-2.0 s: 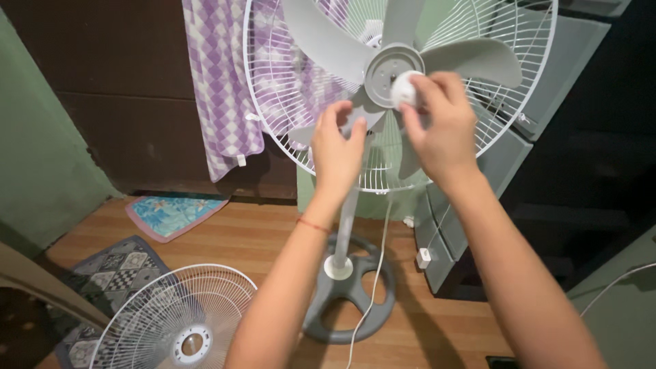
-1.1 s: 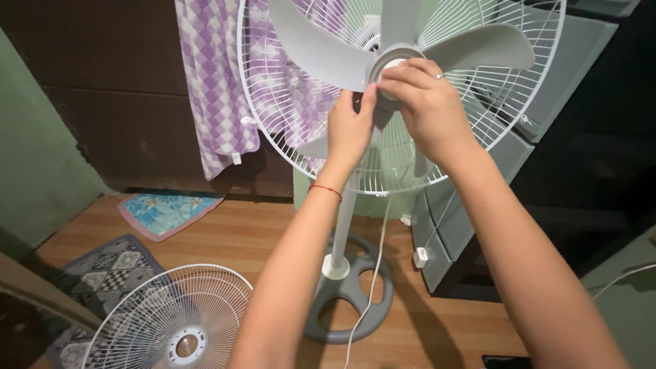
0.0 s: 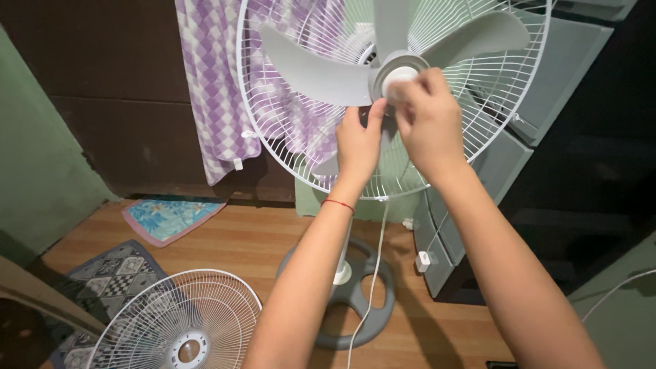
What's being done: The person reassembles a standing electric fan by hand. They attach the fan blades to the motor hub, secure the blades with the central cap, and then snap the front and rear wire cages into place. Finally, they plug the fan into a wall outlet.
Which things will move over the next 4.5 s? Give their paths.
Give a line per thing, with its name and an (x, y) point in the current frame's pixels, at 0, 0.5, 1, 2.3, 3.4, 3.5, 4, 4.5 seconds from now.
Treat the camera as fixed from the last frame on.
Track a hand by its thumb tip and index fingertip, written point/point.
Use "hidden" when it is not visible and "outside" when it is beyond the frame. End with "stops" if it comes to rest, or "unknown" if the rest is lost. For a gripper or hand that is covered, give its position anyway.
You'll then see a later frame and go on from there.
standing fan with rear cage: (383, 131) (383, 131) (383, 131) (373, 130) (370, 135) (369, 135) (370, 138) (375, 131)
left hand: (384, 100)/(372, 98) (383, 101)/(374, 102) (383, 102)/(372, 101) (374, 85)/(368, 82) (370, 83)/(363, 88) (373, 83)/(364, 85) (373, 85)/(363, 90) (378, 82)/(365, 86)
right hand: (395, 106)/(396, 84) (402, 104)/(405, 90) (408, 90)/(432, 72) (421, 107)/(414, 96) (400, 108)/(398, 102) (395, 87)/(412, 70) (408, 93)/(410, 84) (395, 105)/(385, 93)

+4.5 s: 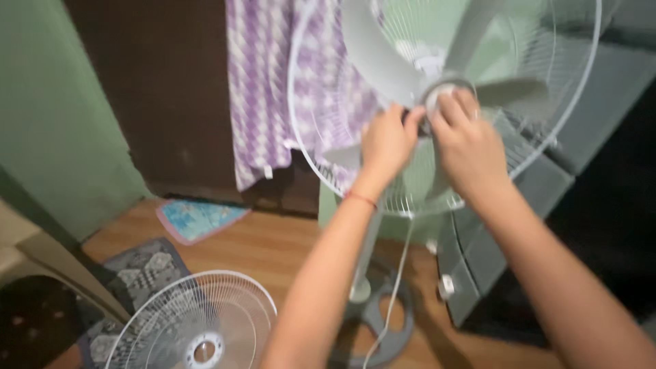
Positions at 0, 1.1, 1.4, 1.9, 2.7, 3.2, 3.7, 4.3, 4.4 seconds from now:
white blade cap: (440, 100) (443, 98) (442, 95) hidden hidden (472, 123) stops
grey fan blades: (446, 101) (447, 97) (447, 95) (441, 91) (452, 119) (459, 136) stops
white front wire cage: (204, 350) (204, 350) (204, 350) (204, 350) (211, 368) (282, 345) outside hidden hidden
standing fan with rear cage: (408, 154) (413, 151) (410, 149) (398, 155) (418, 194) stops
left hand: (421, 110)/(406, 113) (422, 112)/(406, 115) (424, 106)/(409, 103) (429, 97)/(412, 86) outside outside unknown
right hand: (439, 132)/(431, 121) (441, 118)/(443, 106) (463, 115)/(437, 111) (462, 109)/(437, 107) (382, 346)/(372, 336) (401, 294)/(394, 292) outside outside unknown

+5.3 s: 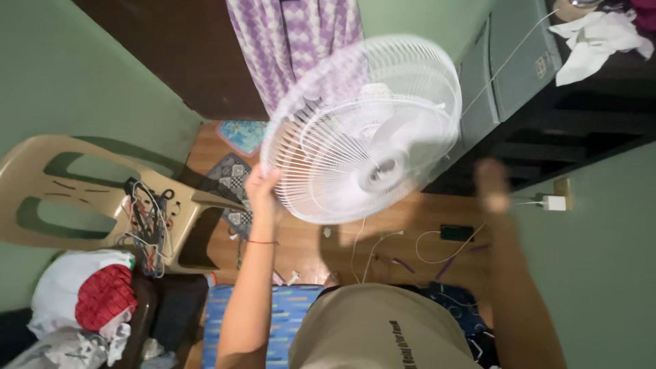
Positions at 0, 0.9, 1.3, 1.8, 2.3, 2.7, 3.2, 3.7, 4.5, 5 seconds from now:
white front wire cage: (364, 138) (391, 180) (379, 187) (379, 167) (385, 131) (402, 121) (413, 121) (412, 114) (414, 120) (406, 122)
standing fan with rear cage: (377, 133) (377, 133) (377, 133) (377, 133) (377, 133) (371, 123) (370, 121) (369, 123) (369, 128) (366, 129)
left hand: (278, 171)/(275, 168) (331, 191)/(307, 164) (321, 193)/(299, 170) (324, 183)/(306, 161) (328, 153)/(299, 126) (356, 130)/(341, 96) (416, 127)/(422, 87) (414, 126)/(419, 88) (418, 134)/(420, 99) (418, 140)/(421, 111)
right hand: (473, 178)/(488, 162) (447, 182)/(447, 171) (424, 196)/(431, 180) (423, 183)/(429, 167) (435, 158)/(463, 123) (433, 128)/(446, 106) (436, 127)/(457, 97) (437, 128)/(455, 102) (453, 123)/(453, 117) (443, 129)/(448, 125)

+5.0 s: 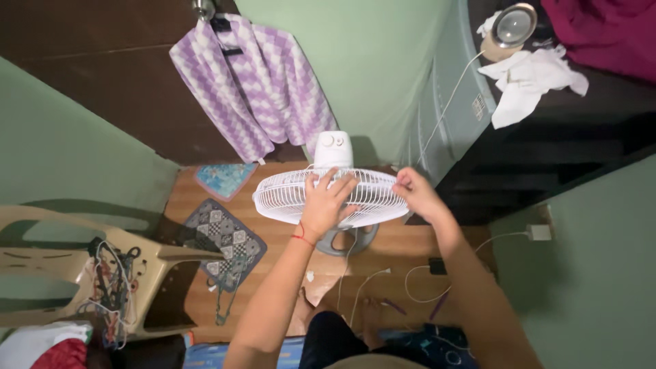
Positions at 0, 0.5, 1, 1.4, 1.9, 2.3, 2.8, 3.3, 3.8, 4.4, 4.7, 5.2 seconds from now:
white front wire cage: (335, 200) (321, 210) (316, 217) (316, 214) (316, 212) (314, 211) (314, 209) (314, 214) (315, 214) (324, 211) (329, 210) (326, 215)
standing fan with rear cage: (334, 170) (316, 183) (309, 189) (308, 187) (307, 185) (304, 185) (305, 183) (306, 188) (310, 185) (315, 184) (320, 182) (320, 186)
left hand: (359, 208)/(357, 179) (325, 215)/(296, 191) (269, 230)/(253, 207) (281, 229)/(261, 203) (275, 230)/(262, 203) (278, 231)/(261, 206) (277, 229)/(263, 204) (278, 232)/(266, 206) (269, 233)/(267, 226) (256, 211)/(277, 204) (266, 208)/(271, 203) (264, 209)/(265, 204)
right hand: (392, 187)/(397, 182) (338, 223)/(337, 188) (291, 231)/(283, 201) (292, 230)/(284, 201) (285, 225)/(257, 208) (289, 231)/(260, 211) (284, 228)/(263, 207) (283, 230)/(261, 208) (272, 211)/(284, 194) (276, 220)/(288, 196) (277, 216)/(289, 192) (285, 216)/(294, 194)

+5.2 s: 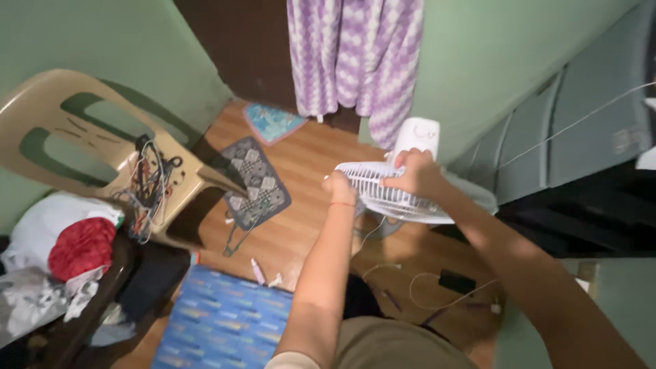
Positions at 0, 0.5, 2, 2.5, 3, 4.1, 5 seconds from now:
white front wire cage: (412, 196) (416, 189) (435, 168) (436, 166) (430, 175) (429, 149) (442, 158)
standing fan with rear cage: (415, 165) (416, 161) (429, 157) (425, 152) (416, 164) (419, 146) (430, 154)
left hand: (342, 169)/(342, 164) (332, 199)/(337, 198) (347, 166)/(346, 155) (347, 169)/(346, 164) (367, 181)/(346, 155) (365, 166)/(345, 150) (372, 184)/(360, 165)
right hand: (386, 183)/(399, 164) (394, 211)/(390, 179) (409, 166)/(408, 159) (407, 167)/(409, 162) (419, 185)/(421, 177) (478, 201)/(470, 190) (476, 209)/(480, 202)

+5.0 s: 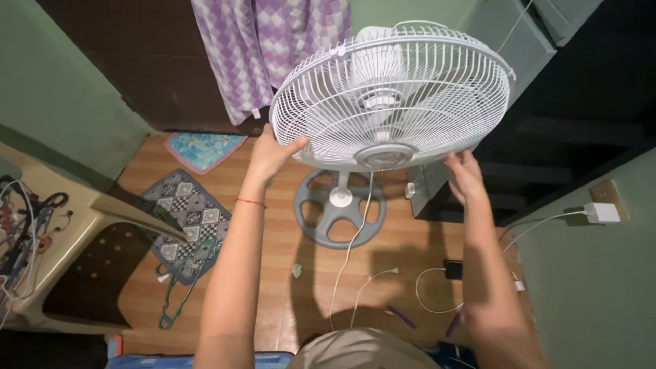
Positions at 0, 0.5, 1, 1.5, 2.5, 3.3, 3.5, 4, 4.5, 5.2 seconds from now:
white front wire cage: (387, 107) (385, 106) (387, 102) (371, 155) hidden hidden hidden hidden hidden hidden
standing fan with rear cage: (374, 128) (371, 127) (369, 126) (340, 184) (340, 184) (340, 184) (340, 184) (346, 189) (336, 201) (336, 198)
crumpled white tissue: (296, 270) (296, 270) (296, 270) (296, 270) (303, 286) (318, 207) (320, 207) (327, 216) (333, 226) (321, 222)
left hand: (305, 140)/(282, 124) (303, 131)/(276, 118) (301, 129)/(268, 122) (258, 213)/(232, 195) (300, 300)/(297, 296) (341, 241)/(331, 231) (345, 246)/(344, 245) (350, 251)/(350, 250) (350, 260)/(350, 262) (325, 222)/(317, 212)
right hand: (448, 153)/(449, 145) (445, 158)/(448, 151) (445, 155)/(449, 150) (422, 203)/(420, 195) (311, 290)/(309, 284) (337, 212)/(331, 208) (341, 212)/(333, 208) (346, 217)/(340, 215) (346, 224)/(347, 220) (331, 220)/(332, 215)

